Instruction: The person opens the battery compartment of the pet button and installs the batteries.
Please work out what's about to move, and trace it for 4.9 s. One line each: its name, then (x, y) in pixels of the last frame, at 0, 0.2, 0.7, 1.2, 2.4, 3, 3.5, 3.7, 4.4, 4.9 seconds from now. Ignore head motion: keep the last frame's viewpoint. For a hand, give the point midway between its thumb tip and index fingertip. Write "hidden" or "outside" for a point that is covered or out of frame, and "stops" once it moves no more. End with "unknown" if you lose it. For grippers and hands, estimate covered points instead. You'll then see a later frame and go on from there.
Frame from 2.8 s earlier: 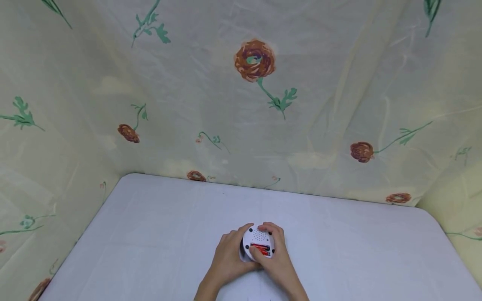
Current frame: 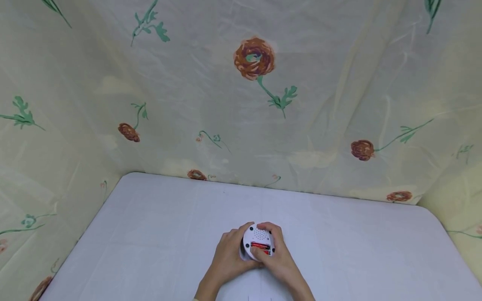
white and pink pet button: (258, 242) (258, 242) (257, 242) (258, 242) (266, 230) stops
white battery cover: hidden hidden outside outside outside (265, 297) (272, 279) (272, 266) (274, 242) (269, 237)
red and black battery: (261, 250) (261, 250) (260, 250) (260, 250) (267, 237) (266, 237) (267, 238) (267, 238) (262, 237) hidden
left hand: (267, 235) (267, 235) (267, 235) (266, 234) (274, 225) stops

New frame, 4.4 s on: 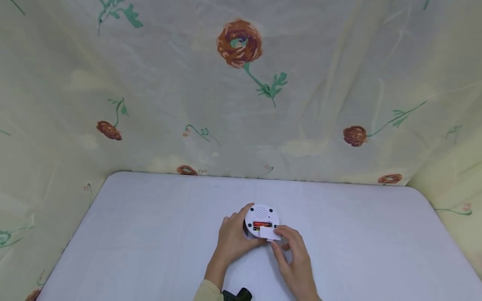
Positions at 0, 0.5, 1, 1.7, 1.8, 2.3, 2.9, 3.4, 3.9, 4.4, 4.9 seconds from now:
white battery cover: (270, 233) (265, 228) (264, 227) (263, 225) (262, 225) (261, 226) (260, 227) (260, 228) (261, 224) (260, 221) hidden
right hand: (280, 231) (276, 226) (274, 224) (273, 224) (273, 223) (276, 214) (276, 214) (275, 214) (282, 213) (274, 221) (278, 216)

